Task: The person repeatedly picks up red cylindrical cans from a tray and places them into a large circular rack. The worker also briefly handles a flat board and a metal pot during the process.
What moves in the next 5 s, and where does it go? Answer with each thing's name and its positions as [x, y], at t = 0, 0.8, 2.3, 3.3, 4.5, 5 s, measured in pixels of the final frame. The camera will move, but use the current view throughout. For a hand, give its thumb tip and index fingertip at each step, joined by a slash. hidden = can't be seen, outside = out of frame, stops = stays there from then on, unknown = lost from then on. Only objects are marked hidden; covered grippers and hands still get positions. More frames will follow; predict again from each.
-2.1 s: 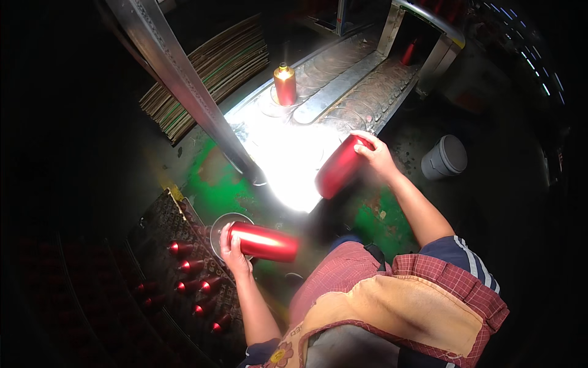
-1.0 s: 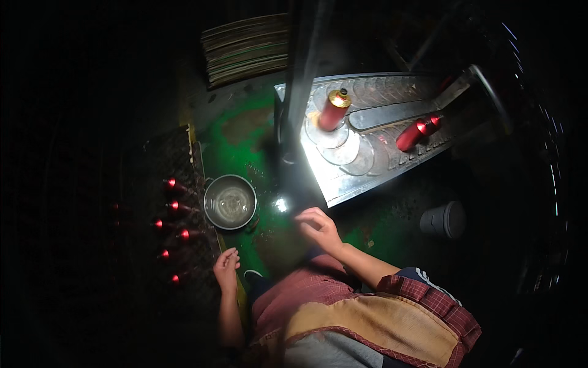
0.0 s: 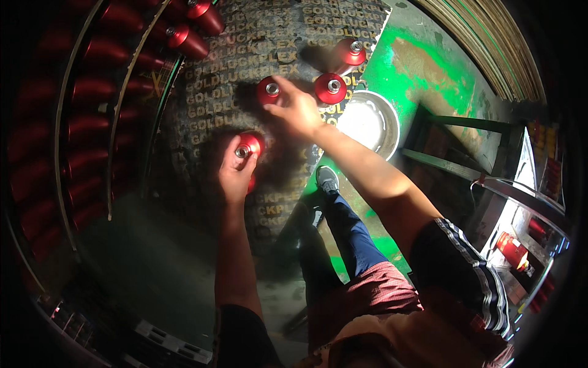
red metal bottle: [270, 92] [337, 167] [490, 201] [490, 201] hidden hidden
red metal bottle: [248, 147] [241, 139] [443, 155] [464, 186] hidden hidden
red metal bottle: [248, 182] [233, 172] [443, 172] hidden hidden hidden
red metal bottle: [187, 41] [187, 41] [187, 41] [187, 41] [171, 60] [171, 91]
red metal bottle: [205, 17] [205, 17] [205, 17] [205, 17] [174, 39] [167, 27]
left hand: [252, 157]/[240, 140] [230, 132]/[233, 127] [405, 123]/[407, 110] [279, 146]/[285, 144] [190, 62]/[177, 52] [177, 112]/[165, 106]
right hand: [269, 109]/[276, 78] [291, 148]/[290, 135] [452, 149]/[453, 138] [352, 165]/[353, 159] [187, 53]/[174, 45] [235, 51]/[224, 33]

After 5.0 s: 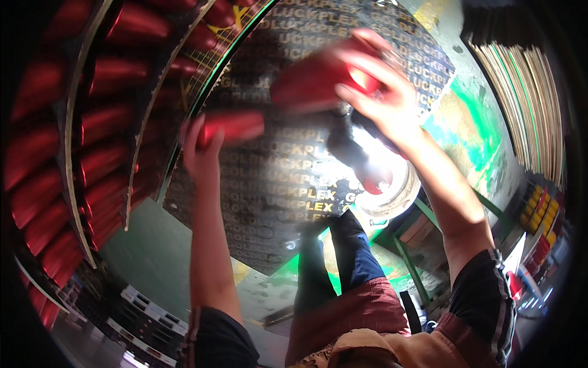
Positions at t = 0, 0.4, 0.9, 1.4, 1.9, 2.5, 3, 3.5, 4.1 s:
red metal bottle: [227, 129] [304, 247] [327, 190] [293, 129] [319, 191] [478, 252] [482, 266] hidden hidden
red metal bottle: [322, 81] [402, 257] [442, 246] [479, 280] [431, 289] [481, 294] [484, 282] hidden hidden
left hand: [219, 133]/[202, 118] [268, 206]/[283, 188] [323, 173]/[336, 165] [281, 100]/[309, 99] [349, 147]/[352, 145] [462, 247]/[475, 241] [464, 271]/[474, 272] [361, 232]/[371, 224] [235, 225]/[237, 214]
right hand: [346, 98]/[344, 64] [424, 215]/[410, 199] [401, 190]/[389, 177] [436, 185]/[436, 182] [417, 270]/[416, 254] [476, 267]/[483, 270] [481, 267]/[489, 267] [461, 315]/[473, 310] [412, 248]/[412, 238]

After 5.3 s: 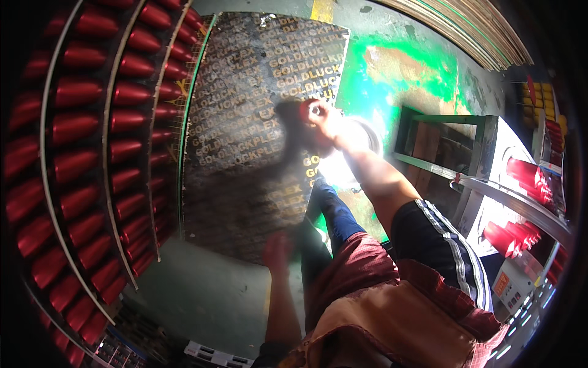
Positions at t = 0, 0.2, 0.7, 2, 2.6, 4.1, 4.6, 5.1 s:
red metal bottle: [313, 114] [308, 124] [271, 198] [353, 115] [364, 115] hidden hidden hidden
red metal bottle: [277, 248] [278, 243] hidden [322, 116] [325, 121] hidden hidden hidden
dark printed plywood board: [257, 133] [257, 133] [257, 133] [257, 133] [257, 133] [257, 133] [238, 204] [231, 209]
left hand: [282, 240]/[282, 233] [279, 227]/[279, 220] [256, 194]/[255, 180] [333, 119]/[319, 99] [281, 101]/[275, 96] [284, 289]/[279, 290] [291, 284]/[285, 286] [252, 284]/[252, 283]
right hand: [306, 113]/[307, 105] [319, 134]/[320, 126] [272, 201]/[263, 192] [350, 87]/[349, 84] [394, 146]/[395, 139] [292, 178]/[291, 175] [297, 154]/[303, 154] [277, 140]/[274, 141]

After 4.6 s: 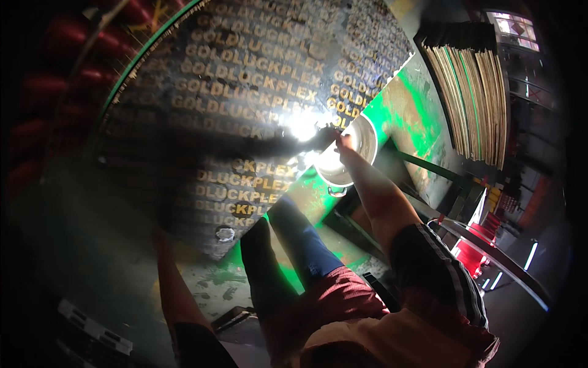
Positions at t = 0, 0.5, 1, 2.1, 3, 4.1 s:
dark printed plywood board: [248, 115] [235, 104] [234, 81] [209, 67] [146, 118] [156, 115]
left hand: [168, 229]/[159, 223] [130, 207]/[130, 199] [121, 199]/[128, 194] [138, 203]/[151, 200] [223, 124]/[227, 124] [214, 151]/[214, 142]
right hand: [329, 129]/[331, 135] [344, 100]/[336, 94] [335, 91]/[328, 85] [337, 58]/[320, 55] [216, 14]/[213, 9] [192, 33]/[202, 26]

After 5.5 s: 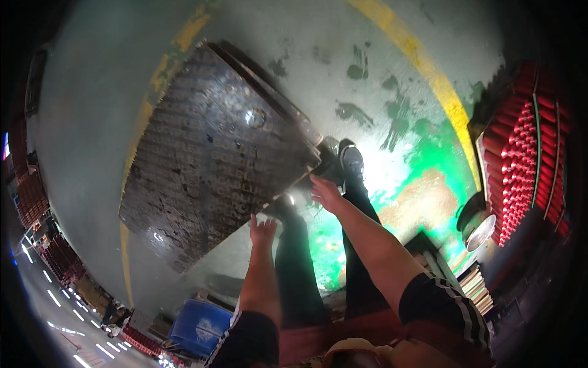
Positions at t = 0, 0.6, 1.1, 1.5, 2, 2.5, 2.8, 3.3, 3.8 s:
red metal bottle: hidden hidden hidden hidden [461, 110] [461, 110] [459, 105] [462, 104] [487, 133]
red metal bottle: hidden hidden hidden hidden [466, 127] [466, 127] [464, 122] [470, 118] [487, 190]
left hand: [250, 211]/[263, 215] [248, 200]/[261, 189] [271, 196]/[274, 192] [293, 130]/[294, 120] [291, 86]/[290, 85] [436, 95]/[442, 93] [444, 107]/[454, 112] [449, 108]/[457, 111] [492, 122]/[492, 120]
right hand: [313, 175]/[312, 177] [300, 169]/[302, 159] [364, 168]/[361, 163] [410, 181]/[408, 175] [436, 170]/[433, 162] [446, 157]/[453, 152] [449, 125]/[455, 114] [456, 115]/[463, 109] [477, 194]/[475, 193]

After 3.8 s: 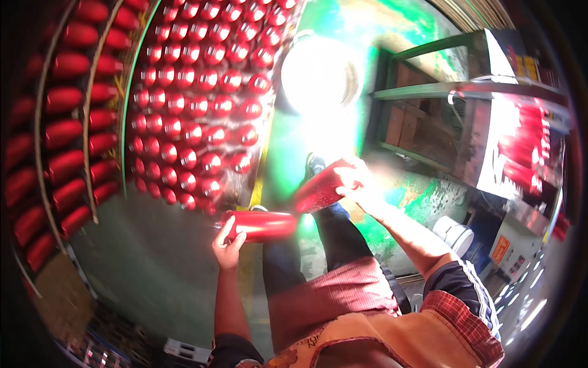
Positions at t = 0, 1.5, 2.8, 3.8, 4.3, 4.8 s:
red metal bottle: hidden [545, 160] [545, 160] [538, 144] [541, 126] [560, 149]
red metal bottle: hidden [549, 160] [549, 160] [519, 116] [532, 110] [527, 95]
red metal bottle: [259, 226] hidden [518, 199] [558, 192] stops
red metal bottle: [323, 189] [506, 69] [496, 234] [557, 187] stops
left hand: [243, 233]/[233, 216] [425, 59]/[423, 73] [506, 165]/[500, 177] [513, 122]/[513, 101] [517, 99]/[517, 90] [509, 77]/[507, 65]
right hand: [338, 191]/[335, 171] [481, 57]/[460, 25] [480, 251]/[480, 244] [517, 133]/[519, 118] [517, 105]/[518, 101] [528, 154]/[527, 145]

